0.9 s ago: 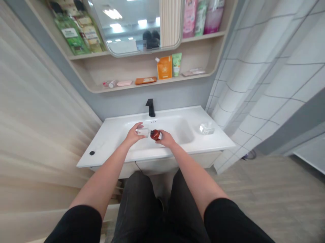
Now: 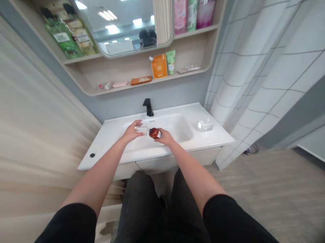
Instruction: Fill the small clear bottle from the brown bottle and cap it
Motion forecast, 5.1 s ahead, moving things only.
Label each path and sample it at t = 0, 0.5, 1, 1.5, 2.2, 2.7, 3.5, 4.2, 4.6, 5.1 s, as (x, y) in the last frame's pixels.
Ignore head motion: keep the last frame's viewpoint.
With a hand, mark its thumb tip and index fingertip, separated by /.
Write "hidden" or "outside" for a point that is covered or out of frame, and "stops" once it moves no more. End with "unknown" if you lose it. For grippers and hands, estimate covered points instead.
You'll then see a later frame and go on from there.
brown bottle: (154, 133) (155, 133) (155, 133) (155, 132) (155, 131) (156, 130) (157, 129) stops
small clear bottle: (142, 130) (142, 129) (142, 128) (143, 126) (145, 124) (146, 122) (150, 118) (153, 116) (155, 114) (156, 113)
left hand: (145, 134)/(142, 121) (145, 133)/(143, 120) (145, 133)/(143, 119) (145, 131)/(144, 118) (146, 130)/(146, 115) (147, 128)/(147, 113) (149, 125)/(152, 110) (151, 123)/(156, 107) (152, 122)/(158, 107) (154, 120)/(160, 106)
right hand: (154, 141)/(156, 130) (154, 140)/(156, 129) (154, 140)/(156, 129) (154, 140)/(156, 129) (153, 139)/(156, 128) (154, 137)/(156, 127) (154, 136)/(157, 125) (154, 134)/(158, 124) stops

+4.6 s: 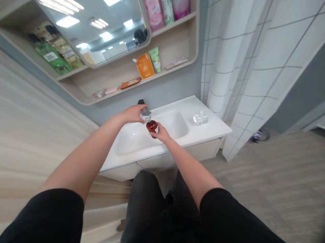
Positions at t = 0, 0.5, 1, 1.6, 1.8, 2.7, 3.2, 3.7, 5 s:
brown bottle: (153, 128) (153, 127) (153, 127) (153, 127) (153, 127) (153, 127) (153, 127) (152, 130) (206, 120)
small clear bottle: (146, 115) (147, 114) (148, 113) (149, 113) (149, 113) (150, 112) (146, 115) (133, 131) hidden
left hand: (144, 123)/(149, 107) (145, 121)/(150, 106) (146, 121)/(151, 105) (147, 120)/(153, 104) (147, 120)/(153, 104) (147, 120)/(153, 104) (145, 122)/(148, 107) (137, 135)/(131, 127) unknown
right hand: (149, 134)/(153, 123) (150, 133)/(153, 123) (150, 133)/(154, 123) (150, 133)/(153, 123) (150, 133)/(153, 123) (150, 133)/(153, 123) (150, 134)/(153, 123) (149, 136)/(153, 126) (200, 124)/(211, 116)

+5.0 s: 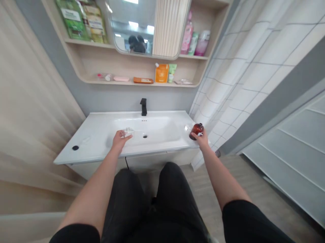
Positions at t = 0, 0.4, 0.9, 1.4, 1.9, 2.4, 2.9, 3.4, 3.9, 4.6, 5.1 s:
small clear bottle: hidden (128, 133) (135, 137) (142, 136) stops
white pump cap with tube: (85, 140) (85, 140) (85, 140) (85, 140) (98, 136) (111, 132) (126, 128) (134, 131) (134, 134) stops
right hand: (192, 133)/(199, 129) (173, 140)/(173, 137) (135, 145)/(137, 132) (139, 141)/(143, 134) (138, 141)/(143, 134) (138, 142)/(142, 134) (138, 143)/(142, 134) stops

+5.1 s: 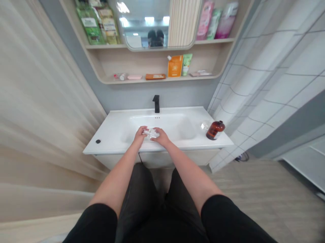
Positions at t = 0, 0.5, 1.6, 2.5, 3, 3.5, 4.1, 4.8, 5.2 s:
small clear bottle: (154, 134) (154, 134) (155, 133) (155, 133) (155, 134) (154, 134) (141, 127) (123, 126) (113, 125)
white pump cap with tube: (146, 132) (147, 132) (147, 131) (146, 131) (146, 132) (146, 131) (136, 127) (119, 122) (109, 120)
left hand: (148, 133)/(147, 129) (149, 132)/(148, 130) (148, 132)/(148, 130) (150, 132)/(148, 129) (151, 132)/(148, 129) (150, 130)/(147, 127) (143, 127)/(137, 126) unknown

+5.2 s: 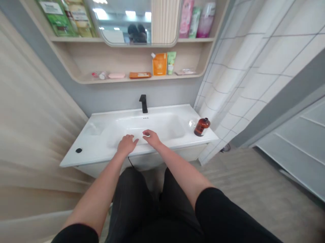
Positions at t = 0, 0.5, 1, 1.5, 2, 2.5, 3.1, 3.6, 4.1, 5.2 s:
small clear bottle: (192, 124) (192, 124) (171, 129) (147, 134) (146, 136) stops
white pump cap with tube: hidden hidden hidden (147, 127) (145, 132) stops
left hand: (136, 138)/(133, 137) (138, 139)/(135, 143) (138, 139)/(135, 143) (150, 141)/(146, 128) (147, 139)/(144, 130) (146, 134)/(147, 133) (147, 135)/(144, 132) stops
right hand: (143, 137)/(142, 134) (186, 115)/(188, 112) unknown

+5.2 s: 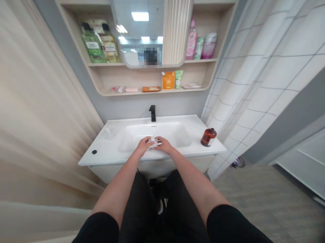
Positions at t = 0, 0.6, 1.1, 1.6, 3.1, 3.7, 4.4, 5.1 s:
brown bottle: (208, 137) (208, 137) (208, 137) (208, 137) (208, 137) (208, 137) (209, 138) (181, 133)
small clear bottle: (154, 144) (154, 144) (155, 144) (154, 143) (155, 143) (153, 143) (147, 141) (145, 140)
white pump cap with tube: (152, 139) (152, 139) (151, 137) (147, 133) (116, 148) (105, 151) stops
left hand: (155, 143)/(152, 139) (155, 142)/(153, 139) (154, 139)/(152, 137) (149, 135)/(149, 132) (121, 147)/(119, 144) (154, 148)/(151, 140) (150, 143)/(144, 137) (149, 143)/(143, 138)
right hand: (153, 149)/(154, 140) (153, 149)/(155, 140) (153, 149)/(155, 140) (153, 149)/(155, 140) (154, 149)/(155, 140) (154, 149)/(154, 140) (202, 139)/(211, 138) (177, 136)/(183, 129)

